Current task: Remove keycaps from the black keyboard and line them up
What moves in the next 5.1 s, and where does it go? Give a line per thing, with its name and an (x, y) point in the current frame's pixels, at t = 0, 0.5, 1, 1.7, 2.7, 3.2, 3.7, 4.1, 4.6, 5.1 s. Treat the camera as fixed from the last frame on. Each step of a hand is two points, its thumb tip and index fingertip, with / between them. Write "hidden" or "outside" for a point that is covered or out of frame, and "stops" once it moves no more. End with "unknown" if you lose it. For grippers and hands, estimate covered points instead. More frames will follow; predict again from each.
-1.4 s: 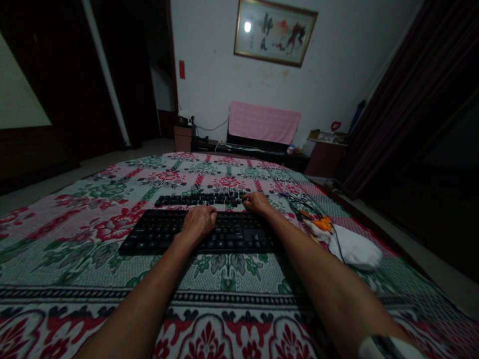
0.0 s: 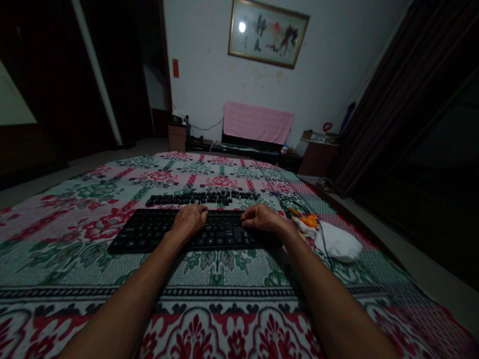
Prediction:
small black keycap: hidden hidden hidden hidden (239, 212) (232, 199) (233, 199) hidden hidden hidden
left hand: (207, 212)/(207, 210) (207, 212)/(207, 210) (207, 212)/(207, 210) (207, 212)/(208, 210) (190, 211)/(193, 209) (190, 212)/(192, 209) (190, 211)/(192, 209) (190, 214)/(191, 212) (185, 218)/(187, 210) (185, 218)/(187, 211)
right hand: (246, 224)/(242, 222) (245, 225)/(241, 222) (245, 224)/(241, 222) (240, 213)/(237, 212) (241, 216)/(237, 214) (234, 200)/(231, 196) (234, 199)/(234, 199) (241, 212)/(238, 210) (241, 220)/(237, 221) (241, 220)/(236, 220)

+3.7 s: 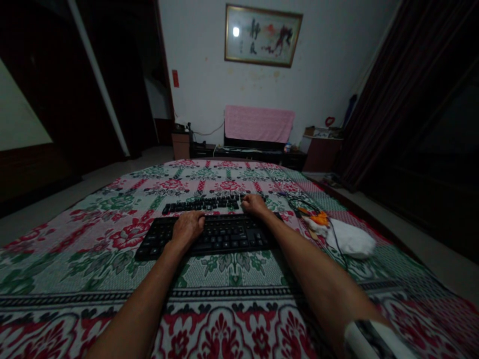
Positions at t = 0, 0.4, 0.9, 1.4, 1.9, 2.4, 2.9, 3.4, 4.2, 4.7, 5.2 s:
right hand: (244, 202)/(243, 202) (253, 214)/(249, 213) (252, 222)/(248, 224) (253, 222)/(247, 222) (251, 227)/(245, 223) (251, 228)/(248, 224) (249, 227)/(247, 222) (251, 226)/(247, 226) (252, 226)/(247, 225) (251, 225)/(246, 225) (236, 203)/(238, 207)

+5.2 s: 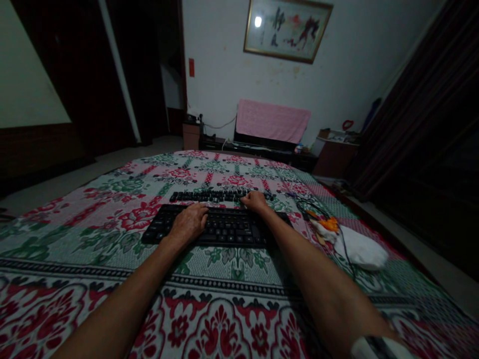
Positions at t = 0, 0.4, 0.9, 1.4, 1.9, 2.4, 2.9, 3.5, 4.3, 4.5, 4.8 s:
large black keycap: (242, 200) (242, 203) (255, 201) (257, 208) (251, 213) (248, 216) (249, 213) (251, 214) (249, 215) stops
left hand: (207, 215)/(209, 211) (207, 215)/(209, 211) (207, 215)/(209, 211) (207, 215)/(209, 211) (220, 218)/(225, 213) (243, 223)/(245, 222) (246, 214)/(249, 215) (249, 216)/(252, 215) (246, 213)/(247, 209) (246, 211)/(245, 205) (247, 209)/(245, 204)
right hand: (243, 199)/(245, 203) (243, 200)/(245, 200) (259, 200)/(254, 198) (263, 207)/(256, 203) (254, 217)/(250, 214) (257, 226)/(249, 222) (255, 213)/(250, 212) (257, 213)/(251, 209) (255, 215)/(252, 214) (254, 219)/(252, 215) (253, 222)/(251, 216)

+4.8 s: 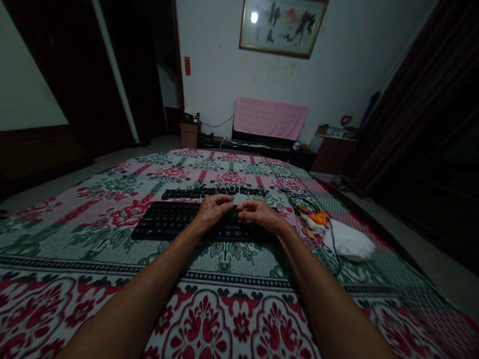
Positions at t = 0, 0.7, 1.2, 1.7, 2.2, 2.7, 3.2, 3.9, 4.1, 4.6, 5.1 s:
left hand: (234, 204)/(234, 200) (234, 210)/(234, 210) (236, 212)/(237, 204) (235, 216)/(240, 203) (233, 210)/(237, 207) (231, 211)/(233, 209) (230, 211)/(235, 209) (231, 216)/(236, 215) (235, 218)/(235, 215) stops
right hand: (240, 216)/(239, 211) (244, 201)/(241, 203) (243, 204)/(241, 204) (243, 206)/(241, 206) (240, 209)/(236, 207) (238, 219)/(230, 208) (241, 220)/(238, 210) stops

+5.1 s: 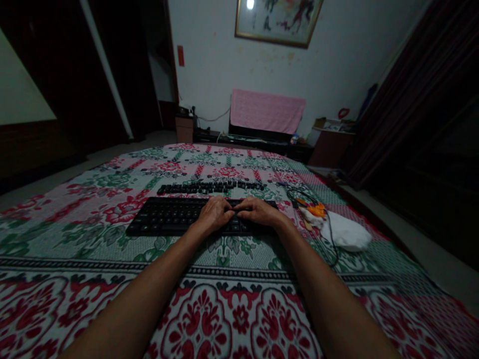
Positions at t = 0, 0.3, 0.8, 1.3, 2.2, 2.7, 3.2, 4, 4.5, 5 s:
small black keycap: hidden hidden hidden (223, 187) (225, 191) (219, 204) (226, 206) hidden hidden hidden
left hand: (233, 212)/(231, 210) (231, 210)/(231, 208) (220, 204)/(223, 204) (224, 190)/(224, 187) (224, 192)/(224, 190) (219, 208)/(218, 204) (226, 209)/(225, 206) (212, 202)/(214, 200) stops
right hand: (240, 216)/(232, 212) (241, 214)/(233, 211) (242, 209)/(235, 209) (249, 199)/(244, 201) (248, 200)/(243, 201) (246, 202)/(241, 201) (231, 210)/(224, 203) (231, 210)/(225, 207) stops

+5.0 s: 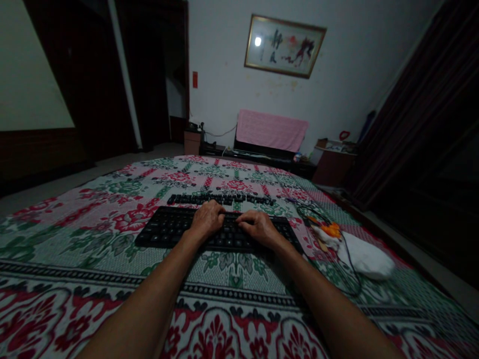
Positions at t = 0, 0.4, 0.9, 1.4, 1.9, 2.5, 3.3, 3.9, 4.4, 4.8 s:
left hand: (222, 214)/(224, 212) (222, 215)/(225, 212) (228, 218)/(229, 216) (234, 223)/(237, 222) (234, 223)/(237, 223) (234, 223)/(238, 222) (227, 214)/(230, 213) (221, 212)/(222, 211) stops

